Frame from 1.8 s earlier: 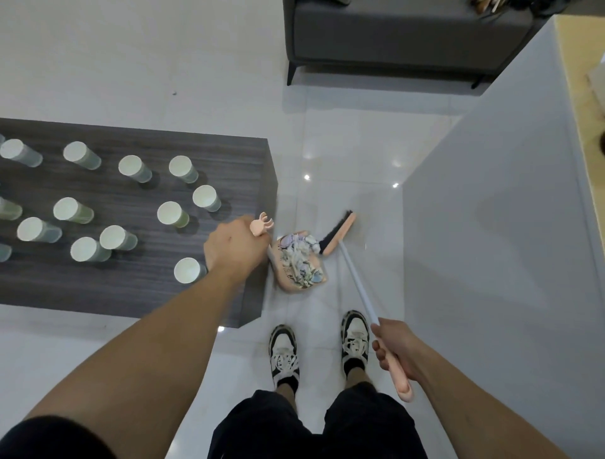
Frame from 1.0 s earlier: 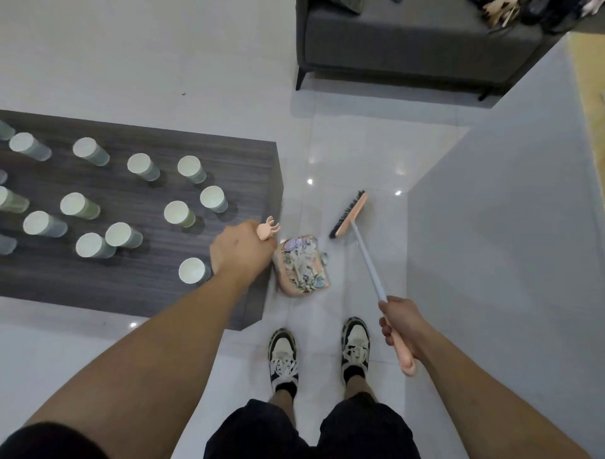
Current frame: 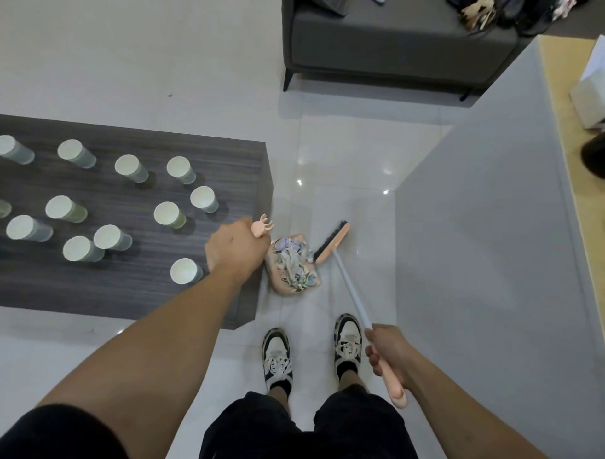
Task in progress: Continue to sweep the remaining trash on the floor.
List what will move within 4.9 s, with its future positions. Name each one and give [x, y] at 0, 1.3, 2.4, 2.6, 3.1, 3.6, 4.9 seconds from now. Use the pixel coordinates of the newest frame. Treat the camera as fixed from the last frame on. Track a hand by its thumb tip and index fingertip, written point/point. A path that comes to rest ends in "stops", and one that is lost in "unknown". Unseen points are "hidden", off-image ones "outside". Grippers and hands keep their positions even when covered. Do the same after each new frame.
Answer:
peach broom with pale blue pole: [357, 301] [423, 108] outside outside outside outside outside
peach long-handled dustpan: [290, 265] [357, 85] outside outside outside outside outside
pile of paper scraps: [294, 263] [363, 82] outside outside outside outside outside
small crumpled paper scrap: hidden hidden [223, 10] [201, 3] outside outside hidden
left hand: [259, 232]/[251, 239] [298, 45]/[287, 67] outside outside outside outside outside/[93, 2]
right hand: [370, 336]/[362, 338] [458, 139]/[445, 140] outside outside outside outside outside

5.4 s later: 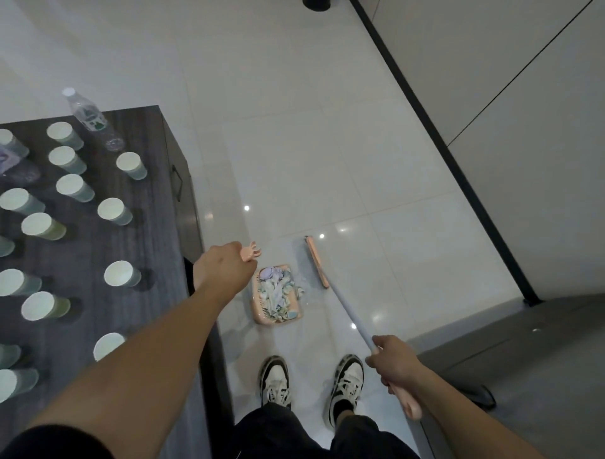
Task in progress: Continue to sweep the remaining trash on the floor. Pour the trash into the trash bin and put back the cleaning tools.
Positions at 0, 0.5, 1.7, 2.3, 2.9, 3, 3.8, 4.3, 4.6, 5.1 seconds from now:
peach broom with pale blue pole: [354, 318] [331, 332] [425, 105] outside outside outside outside outside outside outside
peach long-handled dustpan: [274, 295] [269, 293] [370, 79] outside outside outside outside outside outside outside
pile of paper scraps: [278, 293] [271, 292] [374, 77] outside outside outside outside outside outside outside
left hand: [246, 256]/[237, 265] [244, 256]/[236, 265] [319, 42]/[310, 58] outside outside outside outside outside outside outside
right hand: [373, 358]/[370, 350] [354, 370]/[353, 357] [443, 138]/[438, 137] [428, 5]/[425, 4] outside outside outside outside stops

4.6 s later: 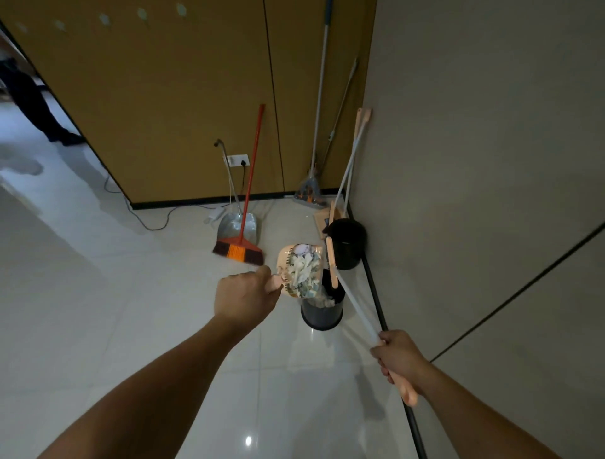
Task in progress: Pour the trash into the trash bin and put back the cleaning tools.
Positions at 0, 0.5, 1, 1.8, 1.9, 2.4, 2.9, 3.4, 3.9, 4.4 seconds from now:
peach broom with pale blue pole: [362, 315] [372, 309] [373, 307] [371, 311] [372, 312] [374, 314] [376, 315] [379, 316] stops
peach long-handled dustpan: [299, 271] [314, 262] [313, 259] [312, 260] [311, 260] [311, 260] [311, 258] stops
pile of paper scraps: [304, 272] [309, 267] [308, 265] [313, 266] [313, 267] [313, 270] [313, 272] [315, 277] [323, 299] [323, 299]
left hand: [279, 288]/[262, 290] [295, 281]/[281, 281] [296, 283]/[284, 277] [294, 281]/[283, 276] [294, 280]/[283, 276] [297, 284]/[285, 278] [298, 280]/[286, 276] [301, 283]/[291, 276] [300, 290]/[290, 280] [299, 294]/[290, 286]
right hand: [376, 354]/[375, 343] [388, 346]/[382, 339] [390, 344]/[385, 333] [387, 348]/[382, 341] [387, 349]/[383, 341] [389, 351]/[384, 342] [391, 352]/[386, 342] [393, 354]/[390, 348] [393, 354]/[389, 348] [393, 358]/[389, 355]

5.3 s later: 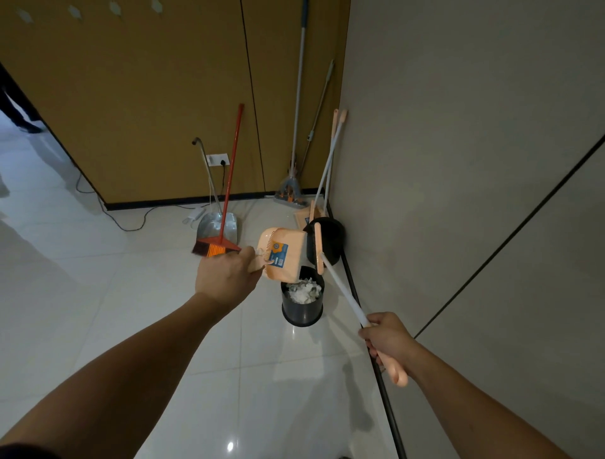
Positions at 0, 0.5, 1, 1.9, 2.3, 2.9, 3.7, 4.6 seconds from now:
peach broom with pale blue pole: [351, 300] [283, 264] [230, 330] [229, 326] [240, 309] [302, 293] [381, 276] [399, 294]
peach long-handled dustpan: [280, 255] [233, 290] [231, 385] [255, 392] [253, 385] [290, 377] [344, 302] [364, 297]
left hand: [257, 270]/[244, 265] [206, 251]/[181, 265] [201, 306]/[184, 303] [260, 299]/[229, 295] [259, 289]/[235, 292] [305, 281]/[307, 257] [388, 274]/[387, 270] [383, 285]/[398, 284]
right hand: [364, 335]/[363, 331] [297, 249]/[294, 272] [231, 215]/[217, 283] [238, 207]/[219, 275] [246, 203]/[226, 267] [305, 243]/[305, 247] [385, 251]/[396, 259] [424, 276]/[411, 283]

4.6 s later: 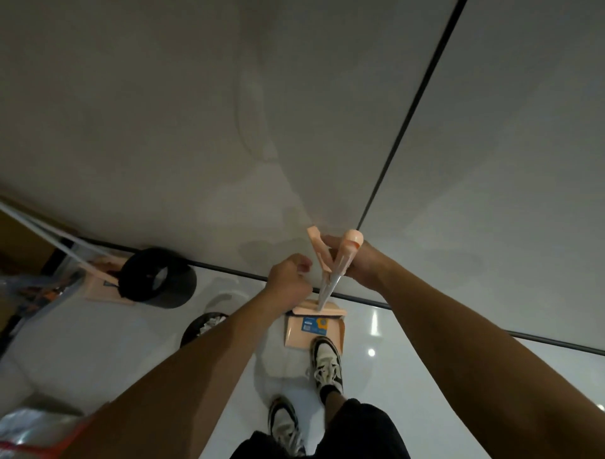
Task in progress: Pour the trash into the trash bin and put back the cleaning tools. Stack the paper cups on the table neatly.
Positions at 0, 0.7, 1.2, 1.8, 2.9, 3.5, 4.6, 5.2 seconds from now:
peach broom with pale blue pole: [332, 282] [330, 287] [336, 287] [325, 299] hidden hidden hidden hidden
peach long-handled dustpan: [316, 326] [317, 319] [317, 320] [292, 368] hidden hidden hidden hidden
left hand: [304, 288]/[311, 268] [336, 295]/[326, 272] [340, 300]/[328, 280] [306, 297]/[299, 285] unknown
right hand: [323, 239]/[320, 254] [313, 233]/[316, 250] [331, 228]/[328, 249] [353, 298]/[350, 281] unknown

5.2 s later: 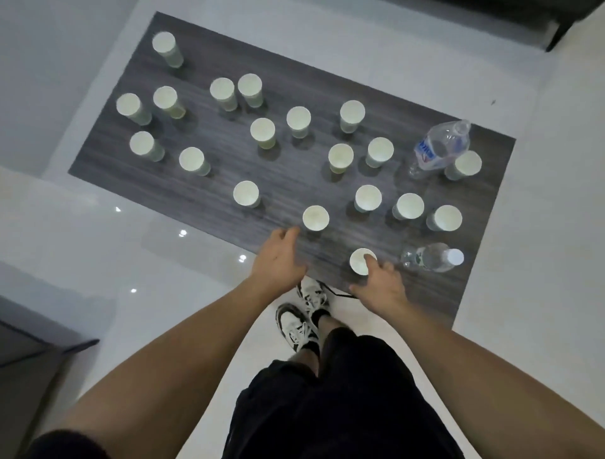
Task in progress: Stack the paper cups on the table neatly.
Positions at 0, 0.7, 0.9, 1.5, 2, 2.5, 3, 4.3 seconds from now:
white paper cup: [362, 261] [356, 260] [349, 258] [273, 198] [242, 189] [245, 201] [209, 171] [162, 95]
white paper cup: [316, 219] [316, 219] [315, 225] [224, 174] [179, 157] [196, 159] [154, 144] [106, 89]
white paper cup: [247, 194] [247, 194] [247, 194] [247, 194] [247, 194] [242, 199] [204, 171] [159, 95]
white paper cup: [194, 161] [194, 161] [194, 161] [194, 161] [194, 161] [201, 165] [162, 150] [116, 96]
white paper cup: [146, 146] [146, 146] [146, 146] [146, 146] [146, 146] [146, 146] [146, 146] [114, 94]
left hand: [304, 263]/[296, 231] [316, 239]/[335, 219] [310, 235]/[320, 220] [224, 188]/[230, 169] [176, 166]/[180, 148] [195, 168]/[200, 148] [156, 150]/[154, 131] [109, 91]/[96, 69]
right hand: [349, 286]/[364, 260] [341, 267]/[359, 247] [341, 265]/[352, 250] [266, 209]/[276, 186] [235, 196]/[246, 175] [233, 207]/[250, 187] [198, 180]/[211, 161] [152, 101]/[163, 78]

